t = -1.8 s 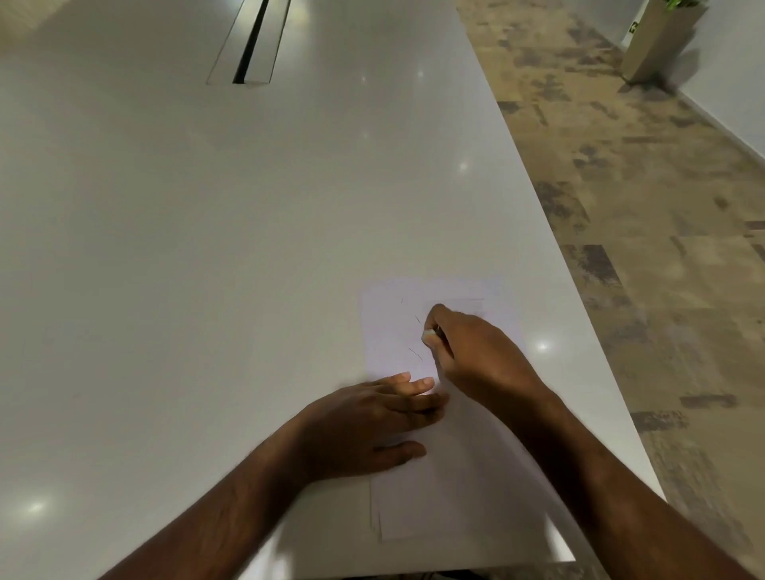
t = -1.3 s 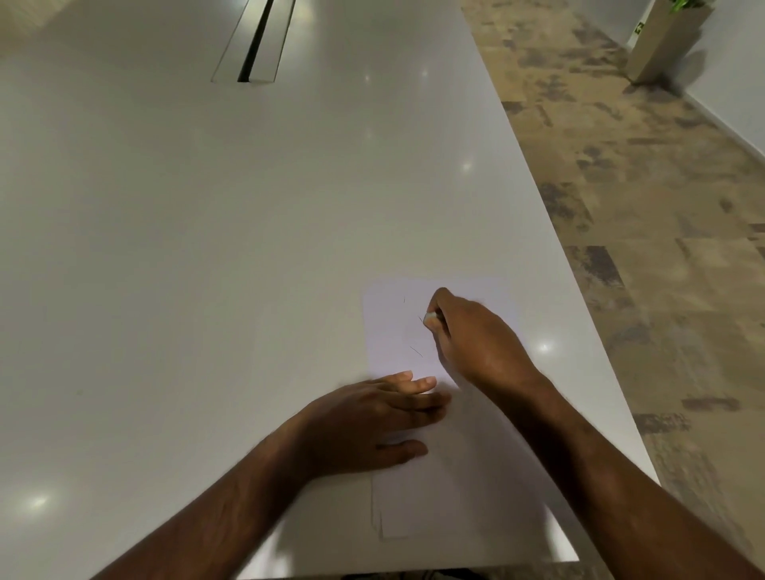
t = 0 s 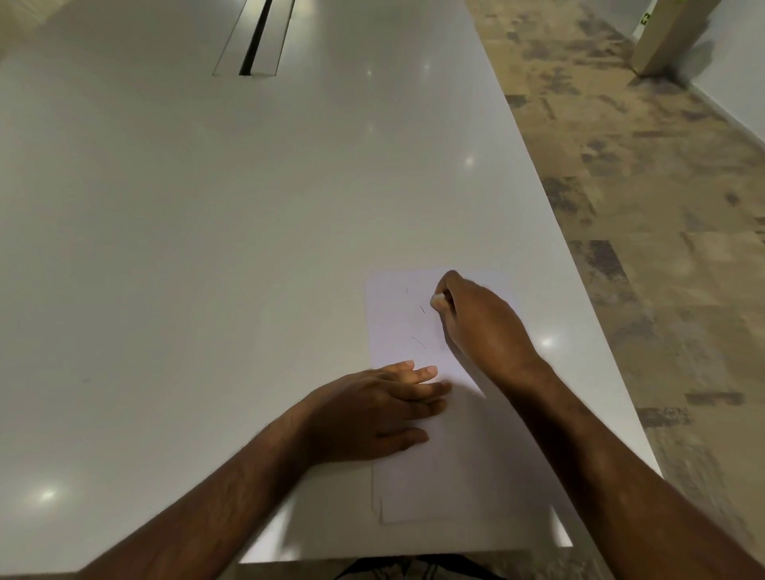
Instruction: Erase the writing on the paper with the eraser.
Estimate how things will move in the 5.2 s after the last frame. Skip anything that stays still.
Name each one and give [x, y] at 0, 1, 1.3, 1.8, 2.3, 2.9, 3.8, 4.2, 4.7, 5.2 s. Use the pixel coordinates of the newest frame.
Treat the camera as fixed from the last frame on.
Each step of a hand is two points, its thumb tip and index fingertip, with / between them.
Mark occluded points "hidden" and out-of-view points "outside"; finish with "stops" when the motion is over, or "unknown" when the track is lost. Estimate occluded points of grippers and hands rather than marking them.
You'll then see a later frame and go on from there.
small white eraser with dark sleeve: [441, 297] [440, 289] [441, 313] [443, 310] [447, 302] [444, 302] [437, 307] [442, 307] [444, 321] [446, 340]
right hand: [440, 295]/[443, 302] [436, 286]/[440, 292] [440, 313]/[443, 318] [444, 311]/[447, 317] [445, 301]/[449, 309] [445, 301]/[448, 310] [438, 304]/[440, 311] [438, 304]/[440, 311] [442, 320]/[443, 327] [444, 334]/[444, 340]

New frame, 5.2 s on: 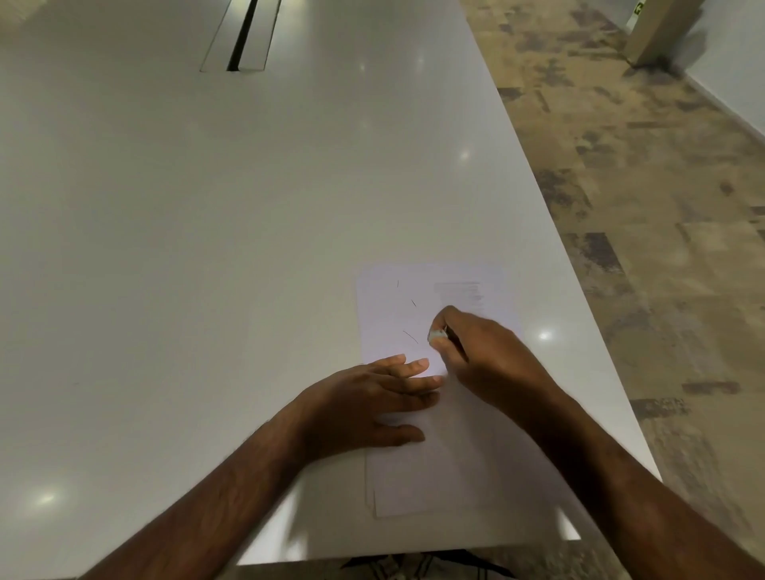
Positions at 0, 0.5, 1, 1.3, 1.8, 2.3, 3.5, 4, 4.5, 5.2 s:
small white eraser with dark sleeve: [439, 335] [439, 346] [443, 340] [441, 346] [446, 339] [450, 311] [444, 308] [443, 290] [446, 272] [440, 285]
right hand: [436, 329]/[437, 336] [443, 351]/[445, 357] [445, 343]/[444, 354] [452, 350]/[453, 359] [447, 343]/[451, 346] [446, 310]/[449, 315] [442, 307]/[445, 313] [443, 287]/[445, 294] [443, 268]/[447, 276] [439, 284]/[443, 291]

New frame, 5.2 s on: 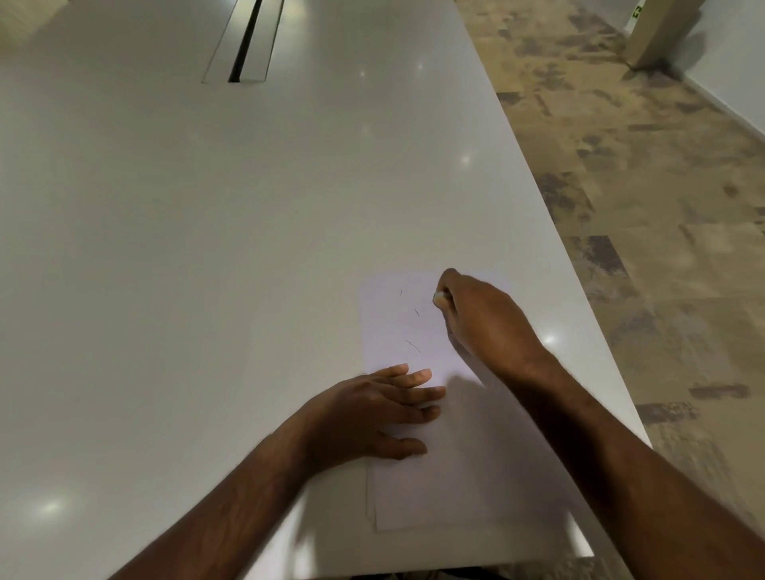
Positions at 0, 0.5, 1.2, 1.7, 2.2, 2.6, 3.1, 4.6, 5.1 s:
small white eraser with dark sleeve: [442, 295] [446, 279] [454, 304] [461, 301] [470, 289] [461, 300] [464, 295] [458, 351] [465, 340]
right hand: [441, 294]/[446, 302] [445, 279]/[451, 284] [453, 302]/[459, 310] [458, 297]/[464, 305] [467, 284]/[471, 293] [458, 296]/[462, 302] [462, 290]/[467, 299] [463, 351]/[462, 361] [465, 339]/[467, 346]

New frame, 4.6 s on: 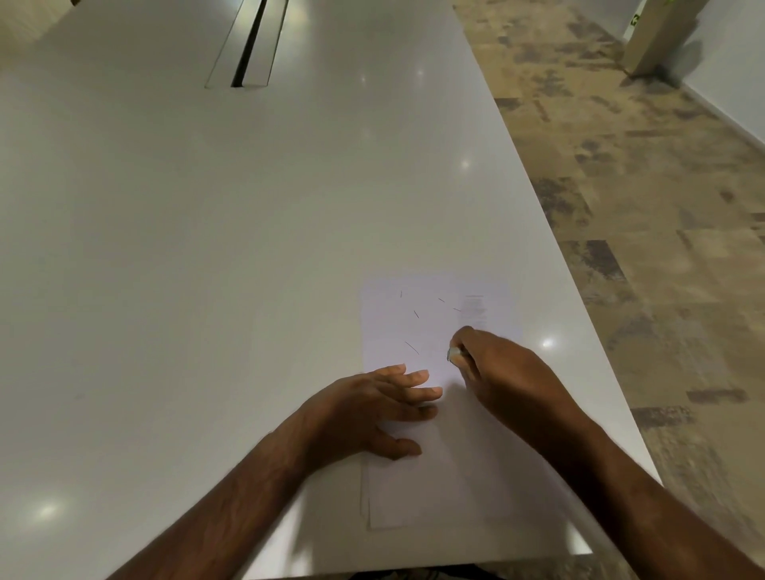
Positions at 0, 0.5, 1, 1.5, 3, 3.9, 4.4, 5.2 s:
small white eraser with dark sleeve: [455, 352] [463, 341] [469, 327] [474, 328] [463, 321] [461, 311] [468, 294] [470, 309]
right hand: [460, 352]/[460, 361] [462, 339]/[464, 347] [468, 326]/[471, 334] [474, 323]/[479, 332] [463, 319]/[467, 329] [459, 310]/[463, 317] [464, 291]/[469, 297] [472, 309]/[480, 322]

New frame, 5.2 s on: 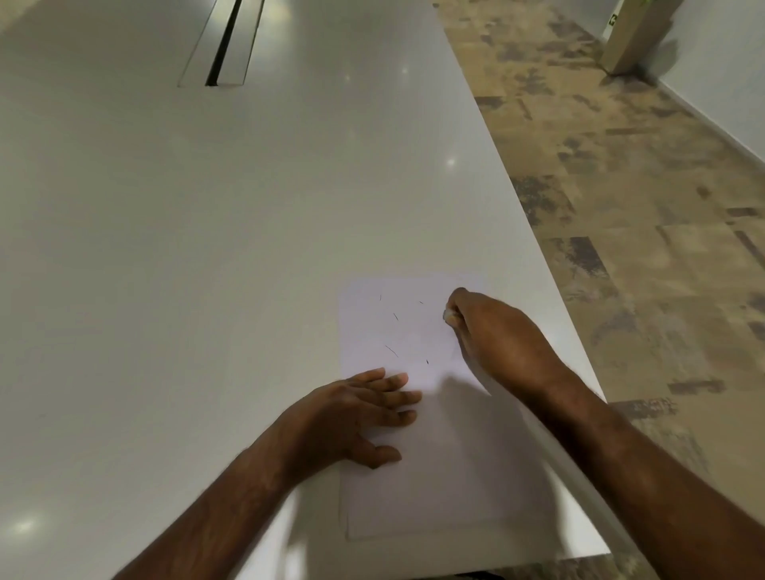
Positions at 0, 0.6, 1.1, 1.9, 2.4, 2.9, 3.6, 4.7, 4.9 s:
small white eraser with dark sleeve: [451, 312] [460, 291] [463, 293] [468, 295] [465, 305] [453, 328] [451, 322] [456, 318] [460, 316]
right hand: [453, 313]/[461, 325] [458, 291]/[464, 298] [462, 291]/[469, 300] [467, 294]/[473, 301] [466, 303]/[474, 313] [455, 330]/[463, 342] [454, 321]/[461, 333] [456, 318]/[463, 330] [460, 316]/[467, 326]

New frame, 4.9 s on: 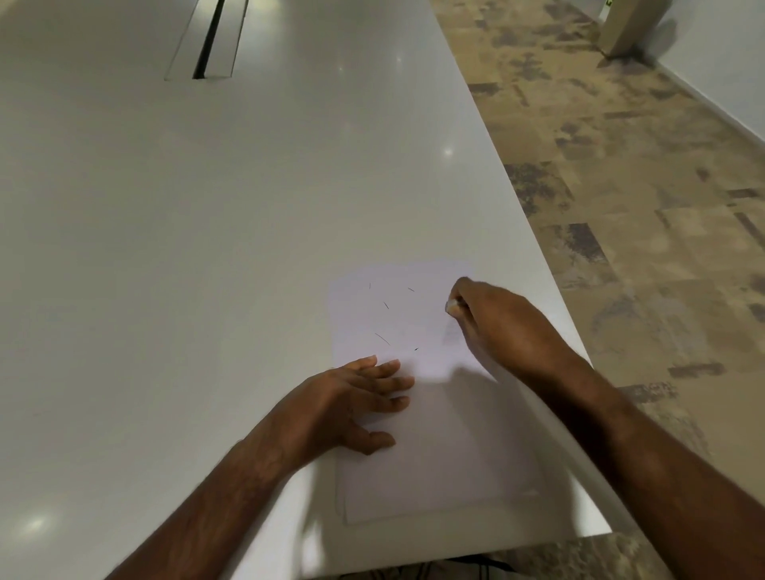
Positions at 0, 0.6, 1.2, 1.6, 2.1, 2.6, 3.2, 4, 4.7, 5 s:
small white eraser with dark sleeve: [453, 304] [458, 312] [459, 327] [464, 321] [465, 336] [467, 327] [457, 316] [459, 323] [446, 330] [446, 336]
right hand: [453, 304]/[461, 314] [459, 313]/[466, 322] [460, 330]/[467, 340] [462, 323]/[471, 334] [466, 339]/[471, 350] [466, 328]/[471, 336] [461, 316]/[469, 328] [458, 320]/[462, 329] [447, 329]/[450, 338] [448, 337]/[452, 347]

